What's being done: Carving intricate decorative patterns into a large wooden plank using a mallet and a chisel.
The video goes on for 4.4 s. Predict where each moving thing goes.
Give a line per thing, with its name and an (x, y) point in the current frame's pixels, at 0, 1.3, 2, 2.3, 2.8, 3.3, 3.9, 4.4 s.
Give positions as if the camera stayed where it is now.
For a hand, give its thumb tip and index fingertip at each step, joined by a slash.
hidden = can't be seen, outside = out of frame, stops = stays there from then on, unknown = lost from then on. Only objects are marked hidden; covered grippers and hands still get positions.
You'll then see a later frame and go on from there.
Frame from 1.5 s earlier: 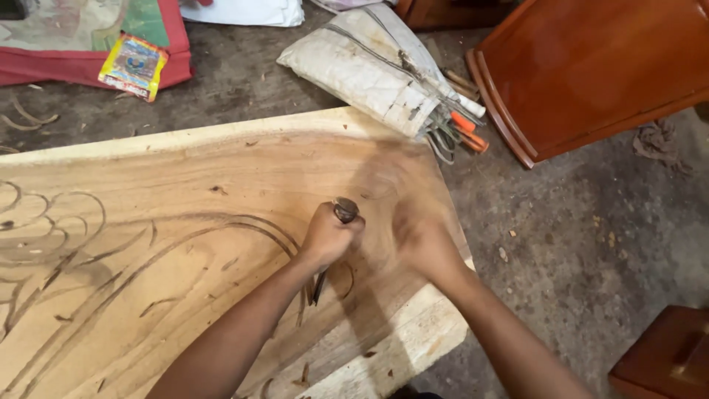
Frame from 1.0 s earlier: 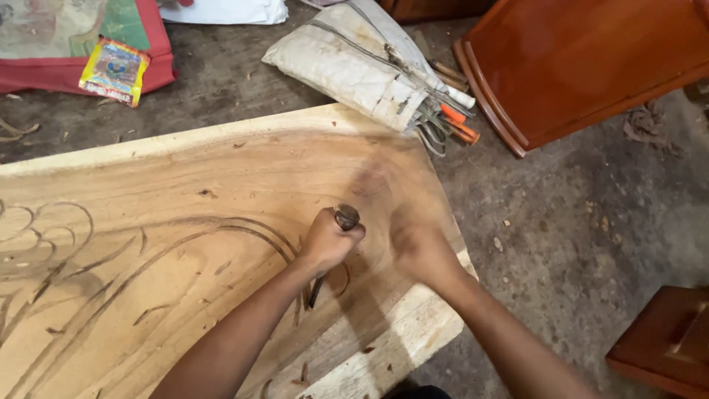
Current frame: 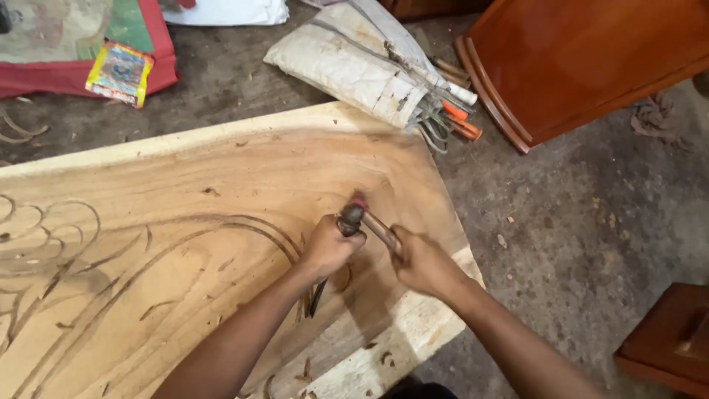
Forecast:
ball-peen hammer with red and black head: (380, 231) (380, 272) (376, 267) stops
wooden-handled carving chisel: (331, 262) (271, 267) (187, 381) (162, 395) outside outside outside outside
left hand: (359, 236)/(348, 241) (320, 235)/(308, 241) outside/(245, 391) outside/(226, 391) outside/(218, 398) outside outside outside
right hand: (411, 232)/(413, 223) (371, 287)/(379, 272) (322, 378)/(302, 373) (364, 342)/(362, 326) (339, 370)/(338, 360) outside outside (249, 369)/(245, 343)

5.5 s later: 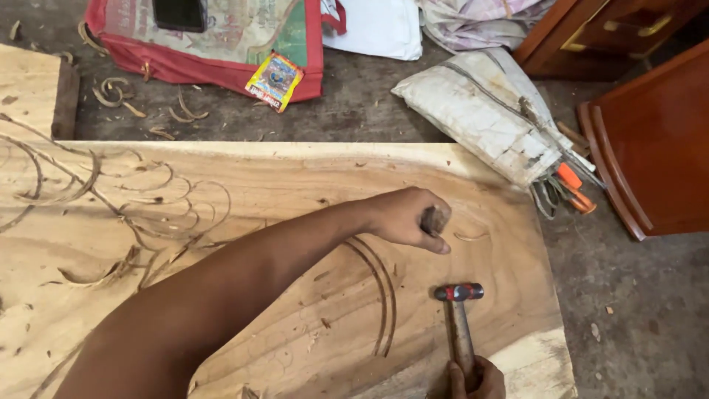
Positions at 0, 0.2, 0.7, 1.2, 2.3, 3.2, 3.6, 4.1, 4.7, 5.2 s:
ball-peen hammer with red and black head: (462, 336) (464, 340) (498, 347) (480, 305) (503, 294) (530, 288) (579, 327) (576, 320) (447, 249) (448, 249)
wooden-handled carving chisel: (428, 219) (440, 247) (458, 271) (454, 263) (451, 246) (449, 233) (445, 231) (438, 227) (423, 214) (424, 213)
left hand: (443, 254)/(423, 236) (446, 280)/(436, 263) (449, 298)/(442, 282) (445, 280)/(442, 274) (442, 263)/(437, 253) (444, 248)/(443, 242) (440, 246)/(438, 239) (433, 243)/(430, 236) (423, 232)/(417, 225) (424, 230)/(418, 226)
right hand: (455, 367)/(476, 361) (456, 372)/(474, 368) (465, 373)/(477, 372) (455, 320)/(466, 320) (465, 304)/(482, 306) (493, 293)/(511, 297) (515, 294)/(538, 297) (509, 290)/(529, 298) (441, 289)/(449, 276) (446, 283)/(452, 272)

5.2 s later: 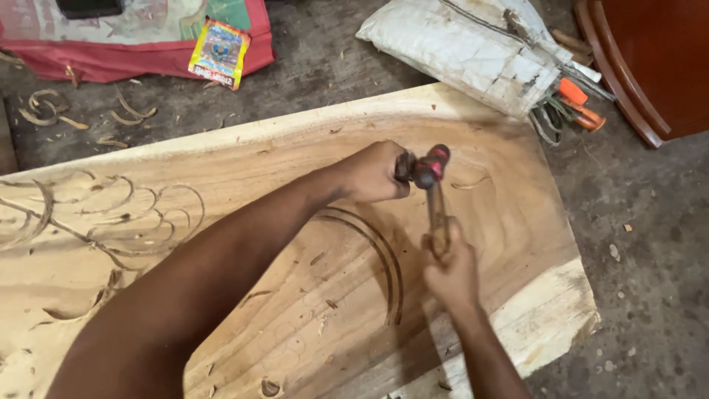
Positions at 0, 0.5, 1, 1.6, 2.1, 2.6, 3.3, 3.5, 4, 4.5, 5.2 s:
ball-peen hammer with red and black head: (435, 202) (432, 196) (432, 196) (524, 195) (540, 190) (564, 199) (394, 180) (494, 187) (516, 171) (530, 167) (385, 167)
wooden-handled carving chisel: (400, 168) (395, 163) (385, 157) (377, 143) (375, 150) (371, 150) (359, 152) (349, 141) (348, 143) (343, 147) (317, 137)
left hand: (403, 189)/(395, 185) (398, 182)/(391, 177) (389, 176)/(383, 172) (384, 166)/(382, 160) (379, 167)/(383, 159) (376, 170)/(375, 164) (366, 172)/(364, 167) (360, 163)/(355, 158) (356, 161)/(354, 156) (349, 162)/(347, 159) (334, 155)/(336, 142)
right hand: (437, 239)/(443, 227) (426, 237)/(435, 229) (430, 230)/(439, 225) (470, 219)/(483, 211) (471, 211)/(488, 202) (486, 213)/(501, 209) (432, 208)/(445, 197) (455, 214)/(467, 205) (456, 198)/(471, 189) (443, 189)/(456, 182) (393, 209)/(399, 202)

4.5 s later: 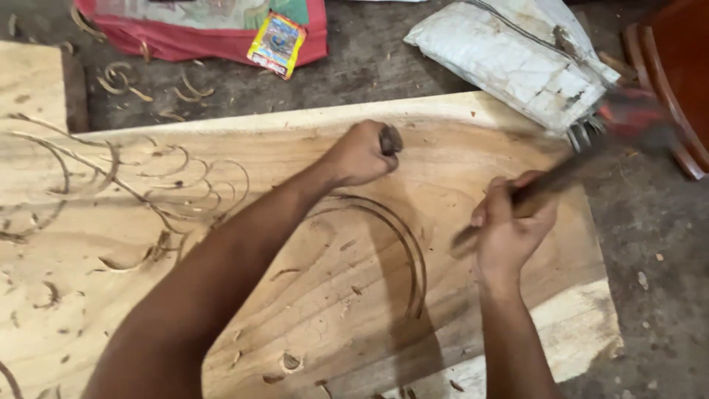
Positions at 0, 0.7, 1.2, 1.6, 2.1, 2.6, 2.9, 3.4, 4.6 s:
ball-peen hammer with red and black head: (565, 173) (423, 164) (447, 145) (441, 191) (492, 270) (487, 273) (502, 283) (526, 308) (526, 308)
wooden-handled carving chisel: (385, 143) (363, 132) (364, 126) (309, 159) (202, 213) (150, 234) (150, 332) (188, 370) outside
left hand: (389, 157)/(388, 154) (376, 149)/(379, 139) (373, 145)/(375, 136) (355, 136)/(353, 132) (278, 213)/(277, 198) (237, 207)/(215, 194) (246, 287)/(214, 232) (274, 376)/(248, 323) outside
right hand: (477, 189)/(490, 183) (426, 206)/(433, 199) (416, 188)/(427, 183) (427, 230)/(436, 221) (475, 302)/(501, 291) (478, 305)/(500, 292) (493, 316)/(515, 303) outside/(395, 389) unknown

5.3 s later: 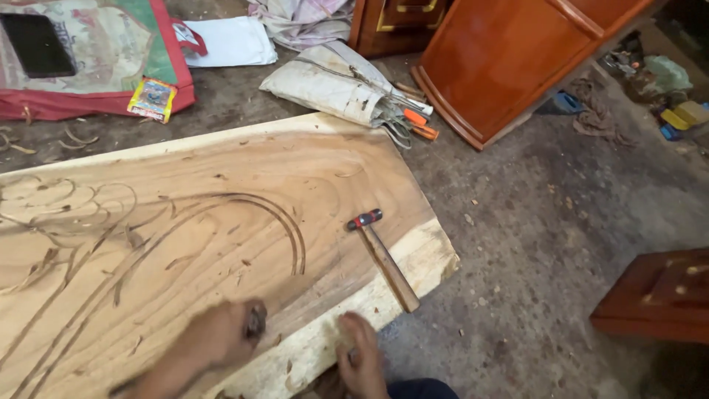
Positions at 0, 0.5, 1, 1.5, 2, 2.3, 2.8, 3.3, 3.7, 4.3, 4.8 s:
ball-peen hammer with red and black head: (382, 254) (382, 254) (382, 254) (378, 258) (377, 253) (380, 254) (401, 242) (395, 256) (399, 237) (230, 110) (223, 108)
wooden-handled carving chisel: (238, 328) (228, 150) (242, 147) (234, 143) (222, 140) (222, 138) (221, 139) (222, 139) (223, 134) (236, 145) (231, 152)
left hand: (253, 335)/(257, 323) (251, 126)/(243, 123) (236, 118)/(227, 125) (221, 111)/(214, 123) (212, 109)/(206, 122) (210, 106)/(206, 120) (208, 109)/(204, 123) (209, 108)/(204, 122) (213, 102)/(210, 113) (219, 115)/(210, 111) (210, 116)/(207, 121)
right hand: (339, 346)/(342, 321) (301, 238)/(310, 217) (325, 256)/(327, 239) (380, 278)/(391, 264) (375, 268)/(384, 260) (381, 269)/(387, 260) (386, 260)/(393, 257) (385, 276)/(392, 272) (383, 258)/(389, 250) (258, 92)/(250, 87) (247, 94)/(233, 84)

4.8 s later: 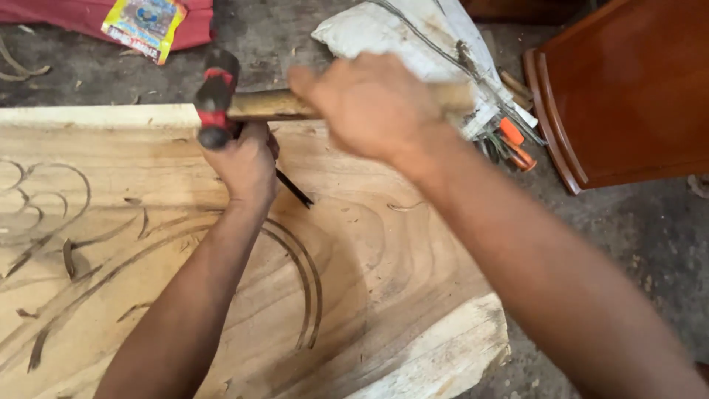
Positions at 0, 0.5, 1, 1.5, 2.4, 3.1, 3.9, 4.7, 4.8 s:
ball-peen hammer with red and black head: (282, 105) (281, 113) (292, 110) (302, 99) hidden (381, 13) hidden (470, 31) (442, 114)
wooden-handled carving chisel: (278, 174) (283, 175) (288, 176) (288, 172) (294, 163) (314, 175) (321, 168) (328, 184) (330, 177)
left hand: (259, 107)/(253, 116) (271, 102)/(263, 114) (279, 104)/(273, 120) (282, 102)/(274, 104) (295, 106)/(288, 116) (320, 120)/(309, 130) (332, 117)/(324, 126) (345, 128)/(335, 141) (346, 127)/(335, 140)
right hand: (331, 102)/(313, 80) (337, 103)/(310, 84) (338, 89)/(316, 61) (358, 97)/(334, 81) (338, 71)/(326, 56) (398, 44)/(390, 19) (390, 85)/(379, 77) (438, 29)/(443, 18) outside/(453, 25)

